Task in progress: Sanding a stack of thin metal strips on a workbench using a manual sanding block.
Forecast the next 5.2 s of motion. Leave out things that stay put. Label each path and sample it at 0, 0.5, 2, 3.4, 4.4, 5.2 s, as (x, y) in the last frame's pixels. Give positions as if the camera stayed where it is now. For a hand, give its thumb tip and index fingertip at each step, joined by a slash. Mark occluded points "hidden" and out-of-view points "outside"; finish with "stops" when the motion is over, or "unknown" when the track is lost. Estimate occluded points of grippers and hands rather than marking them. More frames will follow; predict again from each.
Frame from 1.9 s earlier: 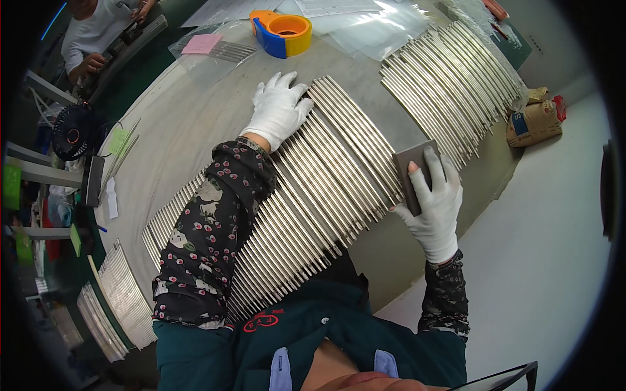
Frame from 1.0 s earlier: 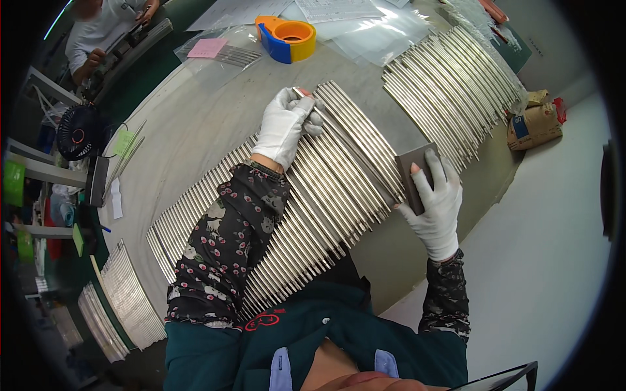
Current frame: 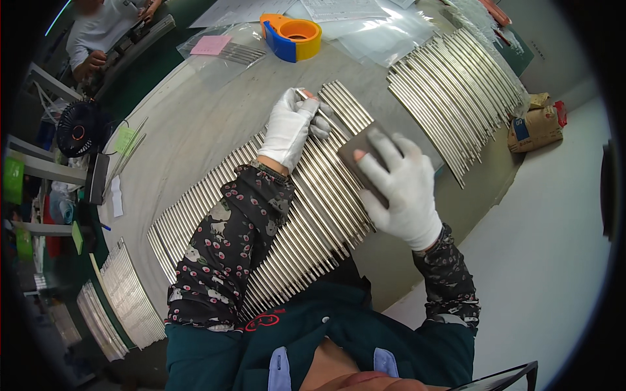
dark brown sanding block: (370, 162) (361, 164) (404, 192) (376, 184) (428, 198) (467, 209)
left hand: (314, 98)/(313, 97) (313, 98)/(314, 98) (302, 116)/(285, 104) (307, 96)/(306, 98) (334, 148)/(339, 116) (364, 185)/(365, 136)
right hand: (379, 179)/(372, 146) (373, 177)/(367, 144) (381, 230)/(395, 185) (367, 210)/(370, 173) (416, 219)/(430, 185) (457, 225)/(478, 197)

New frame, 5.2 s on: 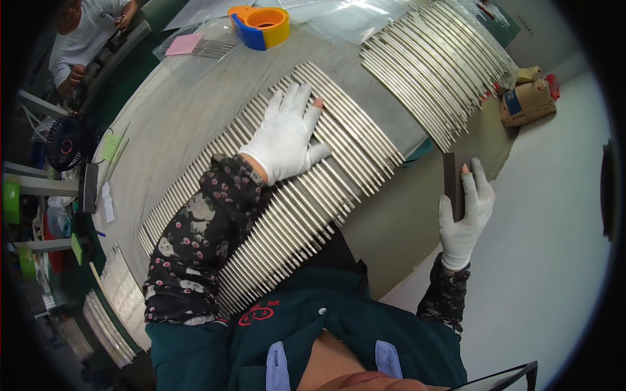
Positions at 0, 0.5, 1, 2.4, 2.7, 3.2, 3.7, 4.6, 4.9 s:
dark brown sanding block: (456, 184) (450, 195) (442, 192) (371, 224) (360, 220) (350, 206) (356, 217) (398, 241) (397, 239)
wide row of thin metal rods: (284, 188) (284, 192) (262, 208) (259, 212) (260, 209) (259, 208) (259, 208) (259, 213) (255, 213)
left hand: (342, 166)/(339, 117) (342, 153)/(350, 113) (244, 179)/(253, 134) (280, 195)/(289, 149) (281, 194)/(291, 150) (278, 192)/(290, 151) (278, 198)/(288, 152) (275, 190)/(288, 145) (229, 228)/(235, 176)
right hand: (446, 201)/(465, 169) (442, 209)/(459, 179) (434, 207)/(447, 175) (366, 246)/(365, 212) (356, 239)/(349, 206) (355, 234)/(343, 202) (353, 238)/(342, 207) (398, 258)/(401, 226) (395, 258)/(398, 227)

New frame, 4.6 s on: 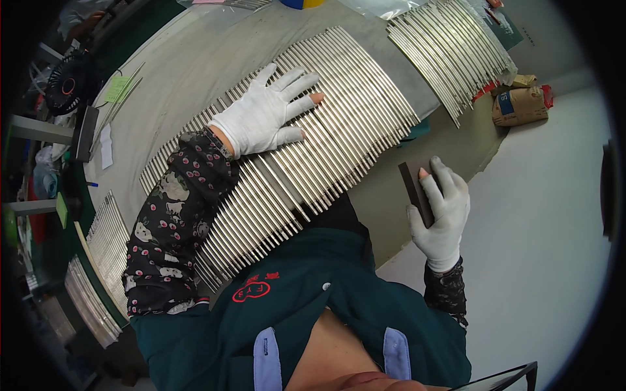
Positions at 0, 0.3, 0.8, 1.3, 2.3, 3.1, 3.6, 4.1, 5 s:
dark brown sanding block: (419, 191) (417, 189) (391, 182) (381, 178) (409, 198) (376, 198) (359, 182) (354, 175) (291, 177)
wide row of thin metal rods: (282, 156) (278, 156) (282, 154) (281, 155) (279, 158) (270, 170) (265, 165) stops
left hand: (302, 134)/(319, 93) (250, 168)/(264, 115) (305, 150)/(317, 106) unknown
right hand: (416, 209)/(423, 174) (413, 209)/(420, 175) (387, 208)/(390, 171) (375, 201)/(373, 165) (408, 216)/(406, 183) (374, 221)/(374, 186) (340, 213)/(346, 171) (335, 208)/(340, 165) (296, 205)/(291, 162)

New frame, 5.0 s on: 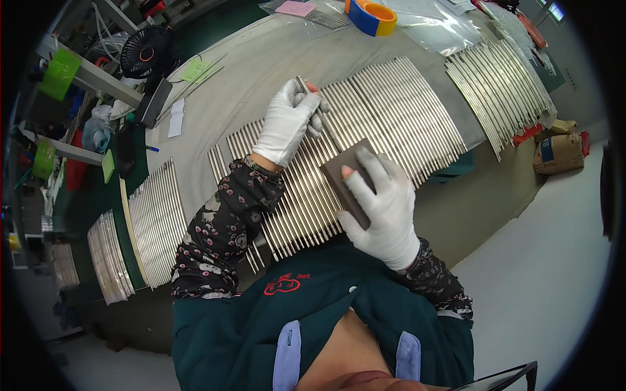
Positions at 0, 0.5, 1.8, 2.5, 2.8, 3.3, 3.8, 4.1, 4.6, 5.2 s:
dark brown sanding block: (353, 179) (365, 162) (361, 163) (390, 170) (373, 179) (371, 195) (364, 199) (369, 192) (394, 169) (368, 182)
thin metal rod: (337, 148) (334, 142) (332, 142) (334, 148) (334, 147) (332, 148) (331, 149) (332, 146) (329, 141) (326, 135)
left hand: (315, 92)/(315, 90) (313, 92)/(313, 90) (307, 92)/(306, 89) (303, 94)/(302, 91) (302, 93)/(301, 90) (301, 94)/(300, 91) (299, 94)/(299, 90) (299, 89)/(298, 87) unknown
right hand: (352, 206)/(356, 165) (363, 182)/(364, 147) (363, 183)/(362, 148) (376, 190)/(377, 157) (372, 201)/(371, 168) (371, 215)/(368, 180) (368, 219)/(362, 186) (370, 216)/(364, 184) (376, 198)/(373, 166) (374, 200)/(369, 168)

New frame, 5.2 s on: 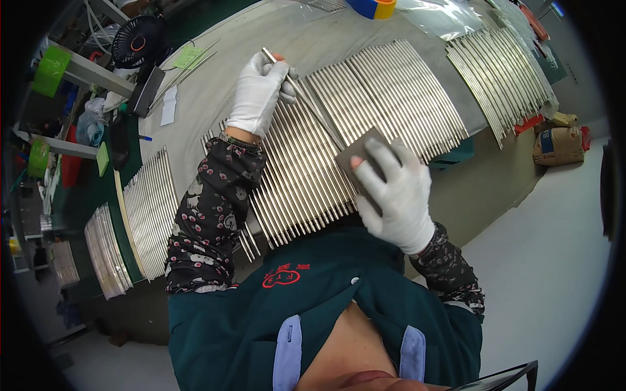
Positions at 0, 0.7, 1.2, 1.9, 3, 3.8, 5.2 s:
dark brown sanding block: (367, 167) (384, 164) (445, 159) (403, 229) (382, 136) (429, 143) hidden
wide row of thin metal rods: (335, 144) (335, 144) (335, 144) (335, 144) (332, 146) (334, 149) (328, 157)
thin metal rod: (323, 119) (322, 120) (339, 139) hidden hidden hidden hidden
left hand: (284, 64)/(282, 61) (288, 59)/(283, 61) (316, 79)/(307, 79) (317, 108)/(314, 82) (334, 129)/(339, 92) (335, 122)/(340, 87) (319, 127)/(318, 72)
right hand: (373, 186)/(368, 153) (380, 191)/(378, 155) (433, 179)/(449, 141) (397, 246)/(392, 231) (377, 160)/(371, 125) (424, 160)/(427, 124) unknown

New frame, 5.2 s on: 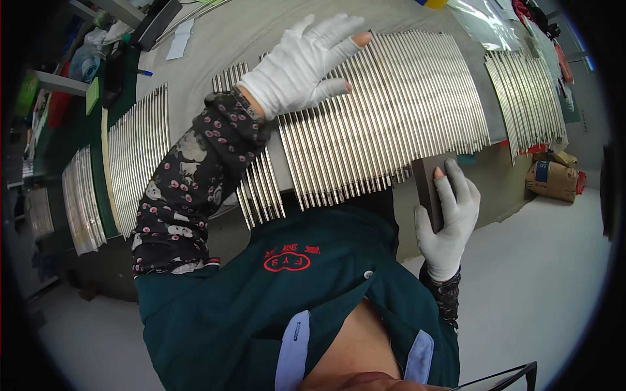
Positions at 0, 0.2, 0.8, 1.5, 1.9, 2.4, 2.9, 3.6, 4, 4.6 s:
dark brown sanding block: hidden (439, 183) (447, 178) (419, 156) (367, 120) (347, 62) (286, 69) (371, 43) (367, 35) (316, 44)
wide row of thin metal rods: (357, 125) (350, 120) (350, 117) (355, 108) (351, 108) (351, 108) (351, 108) (350, 110) (353, 114) (349, 109)
left hand: (353, 91)/(367, 35) (260, 110)/(281, 45) (321, 172)/(336, 94) (321, 234)/(349, 197) (329, 225)/(352, 196) (332, 201)/(351, 155) (336, 204)/(348, 159) (337, 197)/(349, 141) (318, 169)/(318, 115) (322, 170)/(320, 118)

